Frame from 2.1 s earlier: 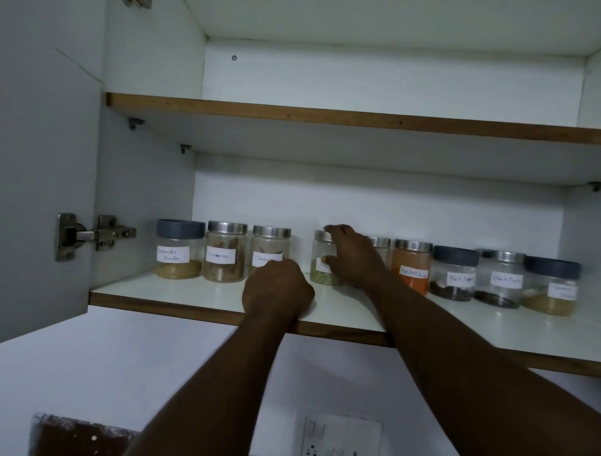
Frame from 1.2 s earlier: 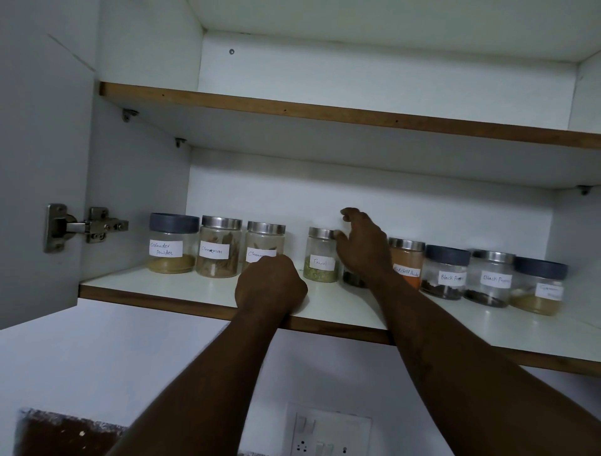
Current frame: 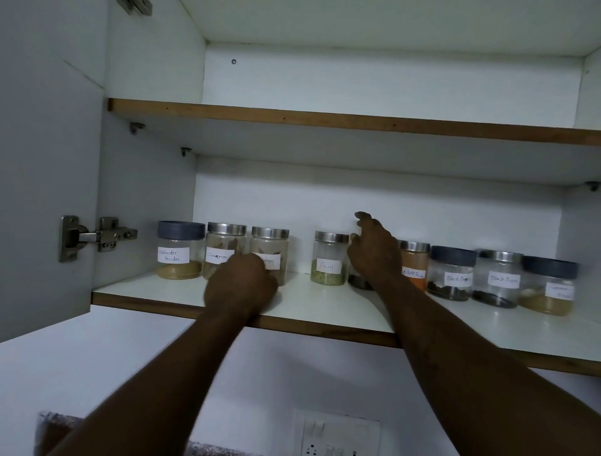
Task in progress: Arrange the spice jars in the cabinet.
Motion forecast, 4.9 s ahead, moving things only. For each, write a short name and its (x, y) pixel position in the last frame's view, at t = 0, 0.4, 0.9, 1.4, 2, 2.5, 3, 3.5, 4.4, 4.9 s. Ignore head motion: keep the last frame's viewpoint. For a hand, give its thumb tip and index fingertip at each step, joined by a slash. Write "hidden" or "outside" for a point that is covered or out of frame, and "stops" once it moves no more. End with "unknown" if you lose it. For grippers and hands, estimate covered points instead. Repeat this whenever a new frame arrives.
steel-lidded cinnamon jar: (269, 256) (269, 256) (265, 255) (282, 255) (284, 254) (285, 254) (286, 253) (283, 253) (271, 252) (237, 250)
left hand: (270, 273)/(261, 275) (257, 273)/(245, 272) (258, 281)/(245, 276) (260, 284)/(250, 281) (259, 283)/(249, 280) (258, 281)/(248, 281) (247, 269)/(239, 273) (226, 273)/(215, 264) (224, 268)/(210, 264) (219, 266)/(208, 264)
right hand: (354, 240)/(359, 213) (336, 236)/(335, 218) (258, 253)/(268, 220) (277, 255)/(285, 223) (283, 257)/(285, 226) (285, 250)/(288, 223) (299, 234)/(303, 211) (286, 260)/(287, 225) (287, 255)/(290, 225) (281, 246)/(288, 213)

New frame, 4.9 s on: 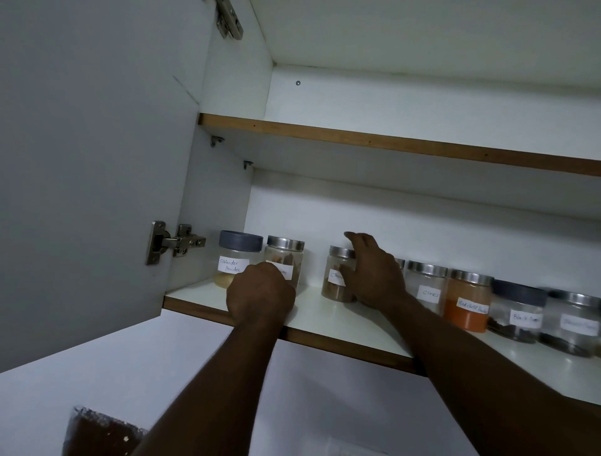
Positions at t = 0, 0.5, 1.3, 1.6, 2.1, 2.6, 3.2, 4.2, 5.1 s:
steel-lidded cinnamon stick jar: (283, 262) (292, 265) (298, 266) (301, 266) (302, 267) stops
grey-lidded coriander powder jar: (239, 259) (239, 259) (239, 259) (239, 259) (239, 259) (239, 259) (239, 259) (264, 261) (266, 261)
left hand: (281, 282)/(269, 278) (281, 285)/(271, 282) (287, 287)/(274, 283) (287, 287)/(275, 284) (285, 288)/(277, 285) (232, 279)/(224, 273) (252, 279)/(227, 275) (255, 280)/(244, 273) (255, 283)/(246, 266)
right hand: (340, 267)/(348, 234) (293, 269)/(302, 245) (286, 263)/(297, 236) (291, 264)/(300, 238) (312, 248)/(319, 228) (303, 261)/(310, 247) (306, 240)/(315, 223) (272, 262)/(269, 247) (274, 262)/(269, 236)

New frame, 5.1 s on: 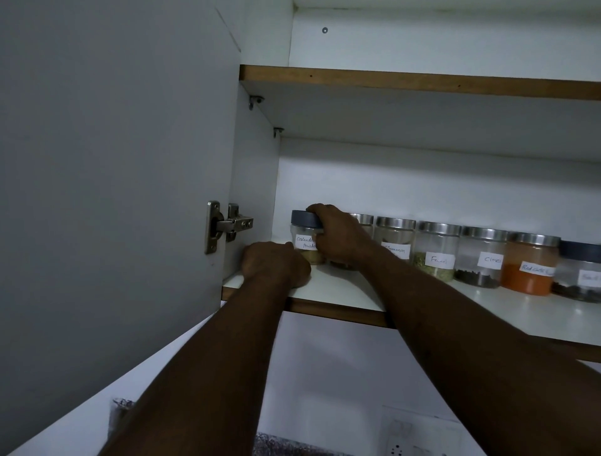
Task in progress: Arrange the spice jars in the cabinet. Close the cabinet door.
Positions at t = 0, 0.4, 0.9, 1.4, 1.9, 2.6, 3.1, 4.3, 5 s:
wooden cabinet door with white inside: (115, 179) (115, 179) (115, 179) (115, 179) (115, 179) (115, 179) hidden (452, 40) (436, 71)
left hand: (306, 262)/(289, 245) (305, 262)/(289, 244) (304, 265)/(287, 245) (284, 278)/(277, 293) (291, 378)/(289, 374) unknown
right hand: (320, 238)/(311, 211) (348, 210)/(348, 183) (325, 214)/(322, 209) (326, 281)/(324, 282) (337, 359)/(320, 363) unknown

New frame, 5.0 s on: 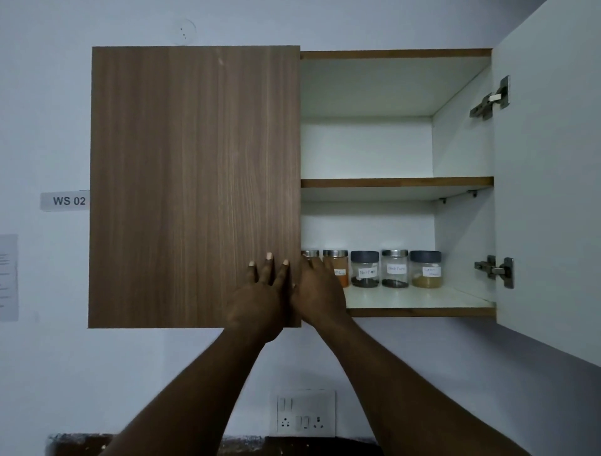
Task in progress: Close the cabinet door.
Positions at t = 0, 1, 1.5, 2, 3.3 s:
wooden cabinet door with white inside: (195, 187) (285, 215) stops
wooden cabinet door with white inside: (552, 183) (552, 183) outside (577, 139) (410, 186)
left hand: (286, 312)/(285, 257) outside outside outside (316, 292)/(307, 247)
right hand: (287, 284)/(300, 256) outside outside outside (317, 299)/(328, 270)

